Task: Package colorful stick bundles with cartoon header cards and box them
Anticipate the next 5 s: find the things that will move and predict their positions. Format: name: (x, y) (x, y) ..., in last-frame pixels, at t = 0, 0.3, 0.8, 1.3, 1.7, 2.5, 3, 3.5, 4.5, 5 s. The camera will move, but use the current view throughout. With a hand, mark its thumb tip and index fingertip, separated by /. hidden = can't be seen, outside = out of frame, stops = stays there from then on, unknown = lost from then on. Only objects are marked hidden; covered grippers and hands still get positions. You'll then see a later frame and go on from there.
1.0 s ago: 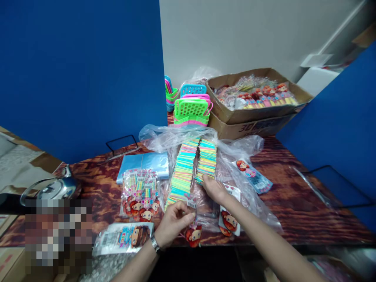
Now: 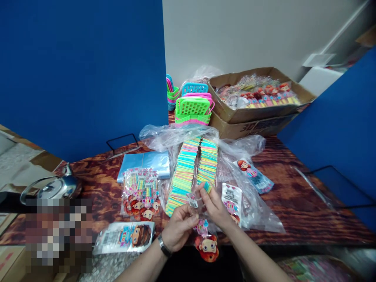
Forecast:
clear cartoon-printed bag: (203, 232) (198, 239) (198, 239) (195, 239) (195, 243) (202, 246) (194, 233) (192, 222) (180, 220) (137, 196)
bundle of colorful sticks: (205, 188) (203, 202) (202, 209) (200, 211) (200, 213) (206, 219) (228, 192) (213, 197) (180, 213) (135, 189)
left hand: (199, 219)/(195, 218) (196, 223)/(192, 222) (192, 227)/(191, 225) (190, 228)/(189, 226) (191, 233)/(189, 231) (198, 237)/(196, 232) (201, 224)/(193, 225) (197, 220)/(196, 221) (186, 217)/(185, 217) (138, 188)/(135, 191)
right hand: (202, 190)/(198, 189) (199, 202)/(195, 202) (196, 208)/(191, 208) (193, 210)/(188, 210) (193, 215)/(188, 214) (199, 219)/(195, 217) (222, 192)/(213, 192) (208, 197)/(197, 196) (191, 215)/(180, 212) (229, 191)/(224, 180)

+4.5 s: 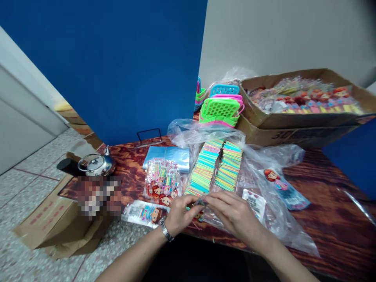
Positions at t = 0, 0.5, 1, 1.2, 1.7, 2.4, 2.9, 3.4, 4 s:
clear cartoon-printed bag: (199, 208) (159, 182) (154, 180) stops
bundle of colorful sticks: (199, 203) (158, 175) (154, 174) stops
clear cartoon-printed bag: (253, 207) (253, 207) (253, 216) (254, 215) (256, 211) (223, 208) (213, 219) (214, 216) (211, 213)
left hand: (205, 208)/(203, 208) (161, 174)/(157, 177) (159, 176)/(150, 164) (172, 179)/(167, 167) (240, 209)/(241, 206) (215, 208)/(217, 213) (217, 217)/(209, 217) (215, 211)/(208, 213) (215, 212)/(207, 213)
right hand: (211, 205)/(201, 200) (253, 194)/(248, 182) (257, 198)/(257, 195) (263, 196)/(256, 193) (264, 201)/(260, 202) (226, 199)/(228, 205) (229, 191)/(222, 186) (217, 196)/(220, 201) (217, 199)/(218, 205)

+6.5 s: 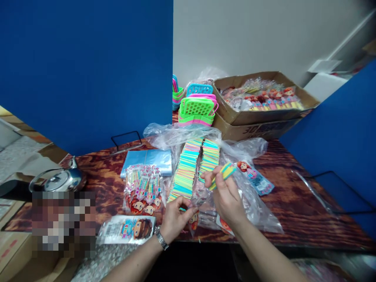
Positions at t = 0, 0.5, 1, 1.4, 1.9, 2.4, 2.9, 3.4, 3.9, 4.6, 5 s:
clear cartoon-printed bag: (193, 215) (193, 208) (189, 206) (188, 207) (188, 206) (136, 196) (138, 194) stops
bundle of colorful sticks: (223, 176) (202, 188) (193, 198) (190, 200) (190, 199) (138, 186) (134, 186) (138, 183) stops
clear cartoon-printed bag: hidden hidden hidden hidden hidden (224, 218) (230, 208) (225, 206) (219, 210) (195, 227) (195, 228)
left hand: (196, 207)/(191, 208) (195, 202)/(192, 204) (192, 205)/(193, 200) (191, 204)/(194, 200) (189, 204)/(192, 202) (139, 189)/(138, 189) (136, 182)/(130, 178) (171, 190)/(167, 177) (210, 212)/(207, 218) (201, 221)/(194, 222) (201, 220)/(194, 222)
right hand: (219, 175)/(213, 174) (202, 190)/(195, 181) (204, 199)/(197, 196) (201, 201)/(196, 197) (198, 199)/(193, 196) (209, 192)/(204, 179) (235, 196)/(234, 188) (242, 190)/(238, 189) (221, 203)/(222, 207) (209, 180)/(206, 179) (212, 177)/(208, 179)

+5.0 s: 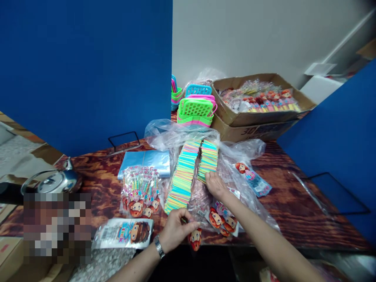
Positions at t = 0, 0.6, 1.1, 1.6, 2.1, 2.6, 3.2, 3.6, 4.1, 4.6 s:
clear cartoon-printed bag: (193, 231) (192, 225) (193, 220) (189, 209) (150, 203) (139, 196) stops
bundle of colorful sticks: (204, 177) (209, 180) (217, 182) (193, 203) (154, 194) (135, 191) (138, 187) stops
clear cartoon-printed bag: hidden hidden hidden hidden (219, 214) (222, 207) (216, 208) (194, 223) (193, 231) (192, 227)
left hand: (199, 223)/(192, 225) (195, 216)/(189, 219) (195, 212)/(191, 215) (190, 207)/(190, 207) (154, 199)/(154, 200) (140, 190)/(131, 179) (210, 209)/(212, 203) (200, 214)/(193, 218) (197, 220)/(191, 223) (195, 215)/(190, 219)
right hand: (210, 178)/(206, 180) (208, 185)/(206, 190) (215, 181)/(204, 180) (201, 198)/(197, 182) (211, 195)/(206, 183) (230, 194)/(228, 188) (222, 200)/(221, 202) (210, 187)/(204, 181) (207, 178)/(205, 178) (207, 174)/(205, 176)

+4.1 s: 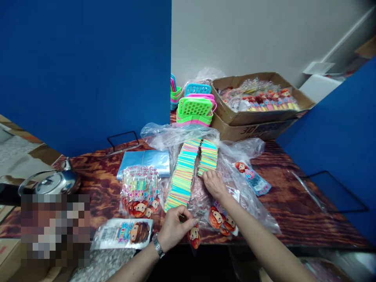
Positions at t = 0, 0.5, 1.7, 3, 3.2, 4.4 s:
clear cartoon-printed bag: (193, 230) (193, 226) (188, 215) (136, 199) (136, 195) (135, 195)
bundle of colorful sticks: (204, 172) (205, 171) (216, 179) (132, 189) (134, 188) (134, 186)
clear cartoon-printed bag: hidden hidden hidden (219, 208) (221, 207) (204, 236)
left hand: (197, 219)/(192, 222) (195, 215)/(191, 219) (189, 205)/(187, 209) (135, 191)/(132, 188) (137, 188)/(131, 178) (207, 220)/(205, 222)
right hand: (207, 177)/(204, 177) (207, 174)/(204, 175) (214, 179)/(205, 178) (224, 191)/(220, 183) (229, 193)/(230, 185) (216, 209)/(218, 214)

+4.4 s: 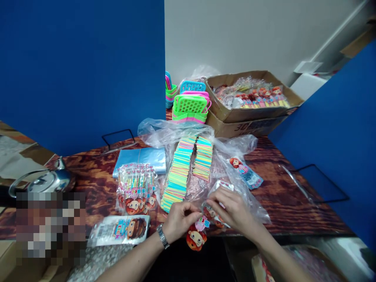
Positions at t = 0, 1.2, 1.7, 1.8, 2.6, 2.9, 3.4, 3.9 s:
clear cartoon-printed bag: (199, 228) (191, 227) (188, 214) (189, 216) (181, 204) (161, 205) (129, 193) (127, 199)
bundle of colorful sticks: hidden hidden (212, 172) (210, 175) (182, 196) (162, 196) (125, 186) (123, 190)
left hand: (202, 213)/(200, 215) (190, 211)/(184, 215) (186, 205)/(183, 209) (186, 204)/(184, 208) (183, 201)/(183, 199) (159, 202)/(159, 205) (130, 185)/(123, 175) (128, 185)/(122, 176)

